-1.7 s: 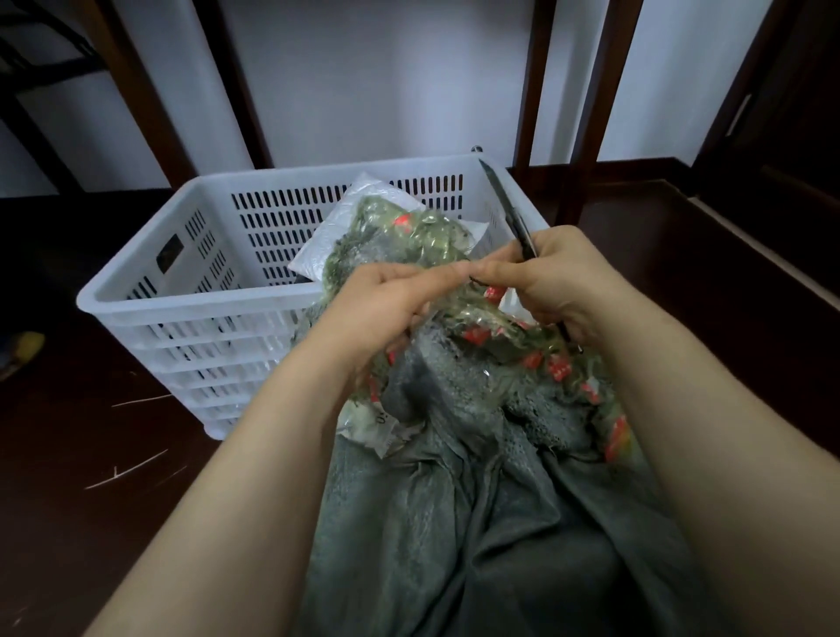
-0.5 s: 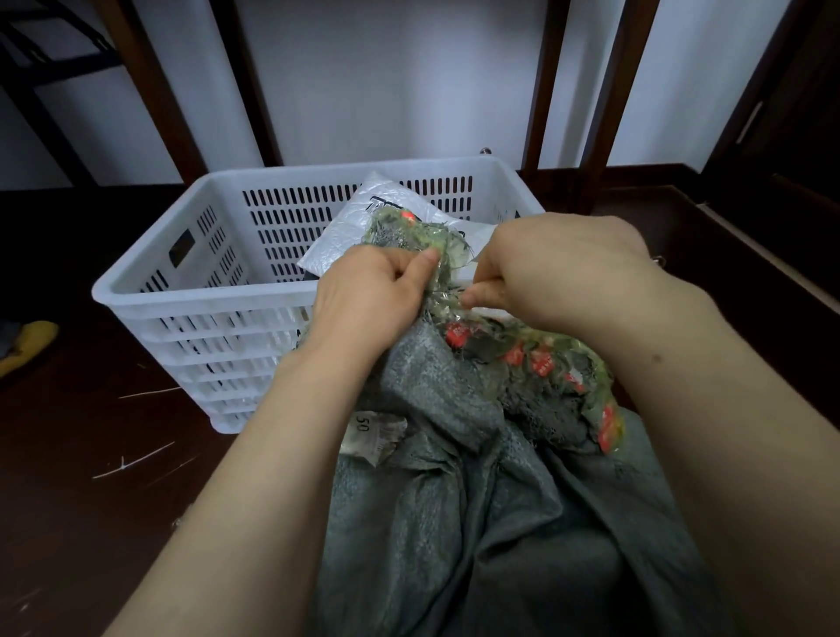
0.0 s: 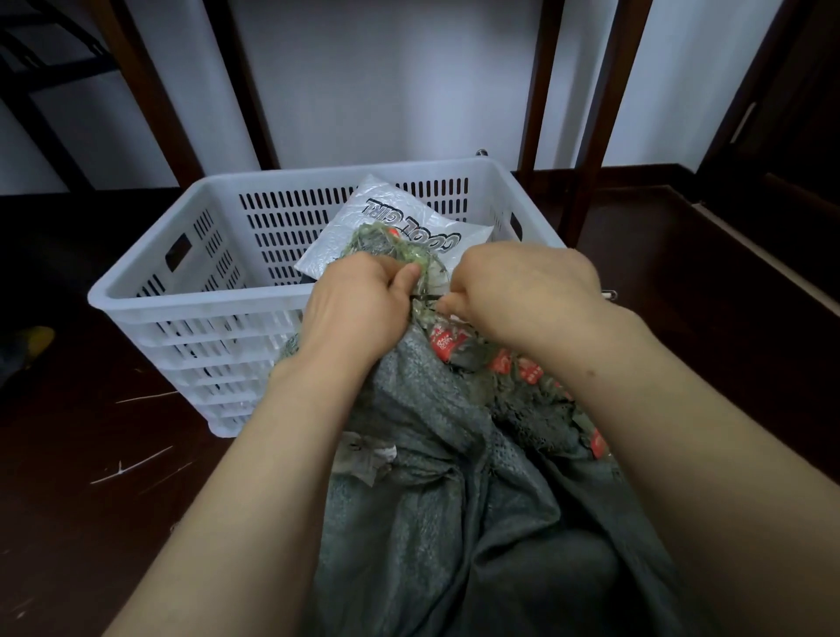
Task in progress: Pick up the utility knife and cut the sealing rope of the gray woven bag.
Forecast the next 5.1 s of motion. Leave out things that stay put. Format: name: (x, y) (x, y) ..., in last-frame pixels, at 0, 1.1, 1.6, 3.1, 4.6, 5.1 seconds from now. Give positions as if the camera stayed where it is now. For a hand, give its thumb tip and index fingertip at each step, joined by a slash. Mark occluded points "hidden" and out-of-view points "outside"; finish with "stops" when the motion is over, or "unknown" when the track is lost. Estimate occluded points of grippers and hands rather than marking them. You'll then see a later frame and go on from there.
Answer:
gray woven bag: (466, 453) (472, 466) (463, 451) (485, 448) (464, 455) (468, 467)
slim metal utility knife: (509, 296) (559, 303) (514, 274) (521, 281) hidden (524, 301)
left hand: (418, 254)/(414, 277) (397, 252)/(396, 289) (443, 235)/(428, 285) (424, 253)/(427, 278) (436, 244)/(429, 248) (391, 271)/(392, 297)
right hand: (442, 292)/(459, 303) (526, 332)/(554, 357) (456, 287)/(475, 291) (488, 268)/(510, 317) (461, 309)/(479, 315) (504, 298)/(518, 333)

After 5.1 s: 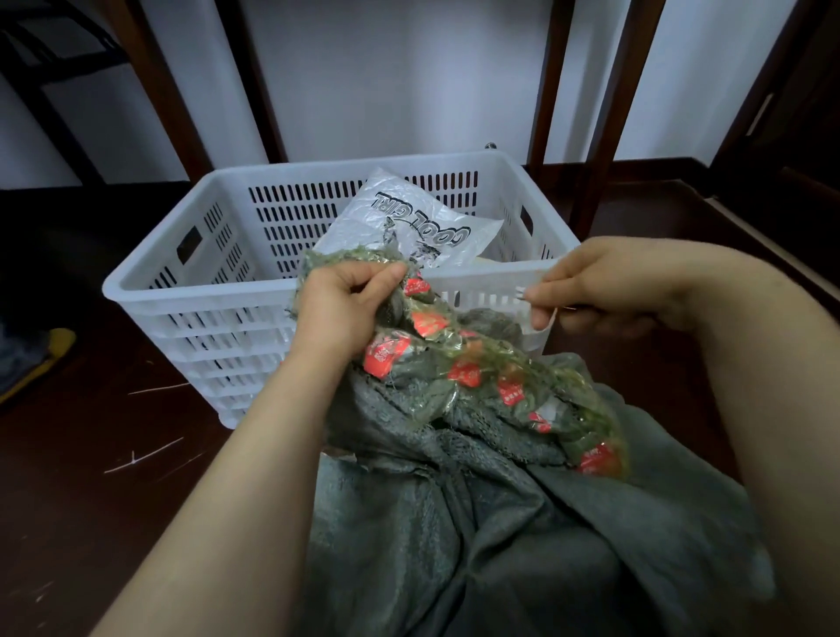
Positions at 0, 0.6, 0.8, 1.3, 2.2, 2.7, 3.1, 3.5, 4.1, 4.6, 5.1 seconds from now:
gray woven bag: (479, 460) (468, 433) (470, 433) (481, 436) (477, 442) (486, 447) (486, 446) (484, 447) (472, 447) (474, 455) (477, 444)
slim metal utility knife: (538, 294) (536, 266) (543, 269) (568, 275) (545, 252) (566, 221) (532, 272) (514, 278) (508, 289) (503, 306) (580, 237)
left hand: (403, 264)/(404, 290) (438, 290)/(435, 288) (487, 265)/(471, 265) (499, 318)/(479, 293) (442, 351)/(452, 337) (436, 246)/(433, 273) (439, 234)/(416, 270) (454, 233)/(426, 277) (435, 243)/(414, 271) (431, 242)/(412, 272) (403, 231)/(399, 260)
right hand: (518, 291)/(532, 326) (483, 241)/(509, 256) (493, 235)/(515, 251) (493, 210)/(520, 248) (489, 267)/(510, 257) (537, 205)/(522, 247) (502, 278)/(522, 296) (487, 278)/(523, 283) (475, 282)/(485, 282) (480, 300)/(499, 311) (506, 258)/(527, 269)

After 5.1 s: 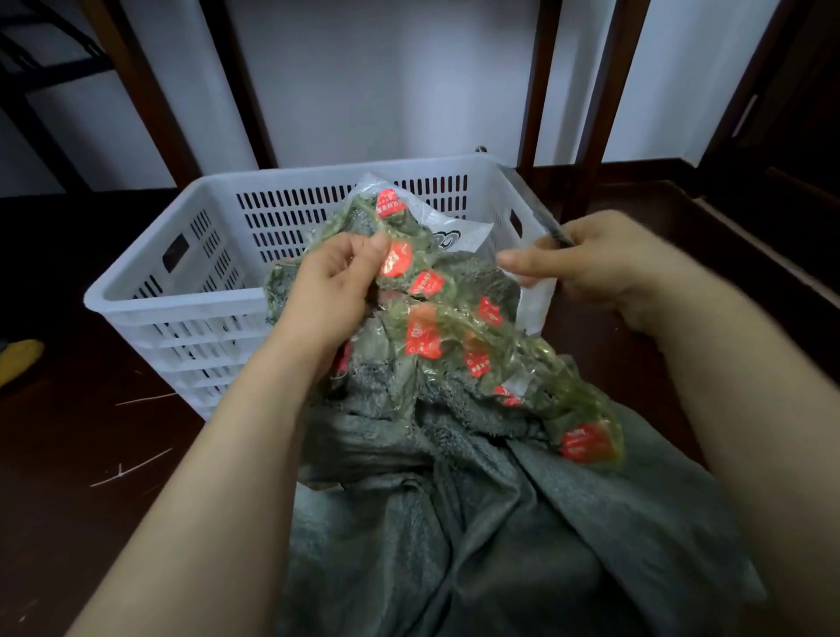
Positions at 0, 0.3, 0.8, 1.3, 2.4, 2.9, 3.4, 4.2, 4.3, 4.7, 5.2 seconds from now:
gray woven bag: (466, 453) (462, 430) (470, 442) (479, 453) (464, 462) (461, 472) (468, 466) stops
slim metal utility knife: (566, 242) (544, 224) (538, 238) (538, 239) (515, 306) (505, 313) (537, 294) (513, 282) (516, 281) (541, 253) (507, 299)
left hand: (388, 238)/(385, 267) (480, 286)/(420, 278) (472, 292)/(465, 298) (432, 249)/(424, 278) (422, 243)/(405, 279) (399, 249)/(379, 284) (377, 253)/(362, 282) (464, 258)/(423, 318) (462, 257)/(435, 307) (435, 262)/(433, 287) (430, 261)/(429, 295)
right hand: (492, 264)/(514, 274) (482, 242)/(492, 243) (485, 239)/(497, 256) (512, 227)/(521, 275) (479, 317)/(492, 321) (479, 312)/(488, 318) (516, 299)/(535, 328) (459, 316)/(474, 305) (462, 311)/(468, 302) (514, 251)/(518, 284) (495, 292)/(498, 314)

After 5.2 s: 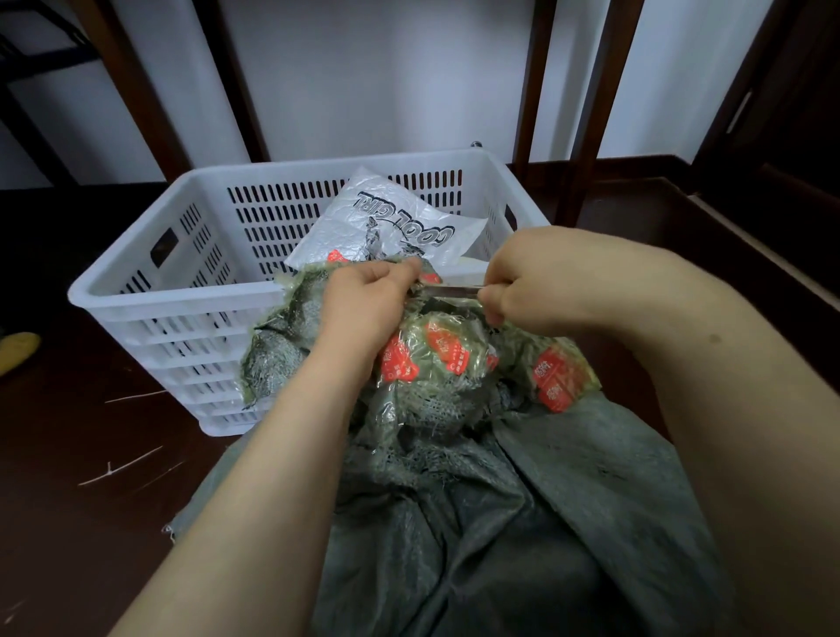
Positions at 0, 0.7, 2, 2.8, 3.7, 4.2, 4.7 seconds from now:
gray woven bag: (459, 466) (455, 470) (459, 441) (454, 462) stops
slim metal utility knife: (499, 294) hidden (530, 267) (513, 281) (520, 265) (506, 292) (517, 301)
left hand: (421, 256)/(421, 291) (406, 260)/(402, 294) (489, 285)/(460, 286) (443, 292)/(448, 252) (432, 260)/(422, 273) (435, 262)/(441, 288) (411, 257)/(412, 287)
right hand: (487, 287)/(490, 310) (460, 338)/(466, 338) (470, 242)/(496, 258) (455, 287)/(475, 301) (497, 262)/(500, 283) (478, 284)/(483, 289) (475, 301)/(479, 296)

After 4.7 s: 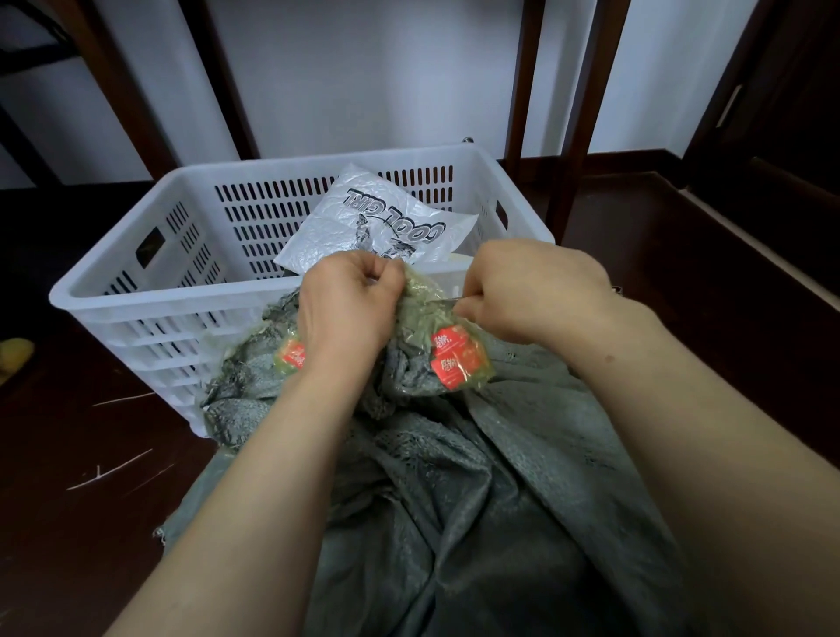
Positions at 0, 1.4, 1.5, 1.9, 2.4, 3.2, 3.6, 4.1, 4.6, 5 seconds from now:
gray woven bag: (446, 460) (446, 451) (446, 450) (440, 447) (443, 449) (447, 451) (447, 453) (443, 458) (437, 458) (429, 458)
slim metal utility knife: (505, 297) (504, 257) (503, 251) (514, 324) (534, 257) (516, 275) (499, 285) (484, 287) (471, 311) (510, 328)
left hand: (397, 253)/(399, 284) (493, 290)/(430, 284) (497, 284)/(449, 306) (466, 306)/(468, 282) (487, 312)/(438, 298) (408, 235)/(405, 293) (417, 234)/(406, 295) (400, 236)/(395, 292) (398, 252)/(399, 285) (360, 225)/(363, 246)
right hand: (463, 297)/(467, 293) (454, 260)/(468, 264) (451, 252)/(463, 265) (463, 252)/(476, 291) (473, 257)/(486, 260) (492, 264)/(500, 292) (468, 279)/(475, 294) (458, 273)/(455, 281) (442, 292)/(442, 301) (488, 319)/(494, 326)

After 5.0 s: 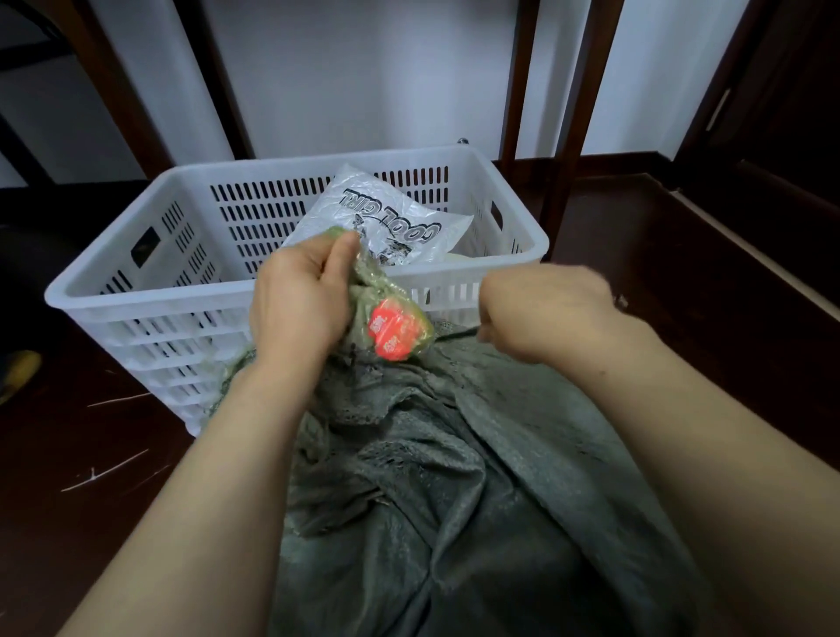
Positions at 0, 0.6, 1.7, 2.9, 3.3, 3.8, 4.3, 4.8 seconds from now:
slim metal utility knife: (505, 326) (494, 313) (500, 270) (483, 292) (475, 314) (458, 336) (508, 303) (487, 292)
left hand: (359, 224)/(362, 246) (426, 226)/(409, 274) (416, 257)/(391, 285) (422, 268)/(409, 302) (393, 246)/(377, 297) (366, 253)/(358, 302) (354, 237)/(357, 279) (451, 242)/(407, 237)
right hand: (484, 317)/(490, 324) (442, 267)/(468, 301) (478, 241)/(470, 275) (444, 292)/(429, 288) (441, 304)/(449, 315) (445, 324)/(462, 342) (474, 274)/(482, 316) (439, 257)/(452, 278)

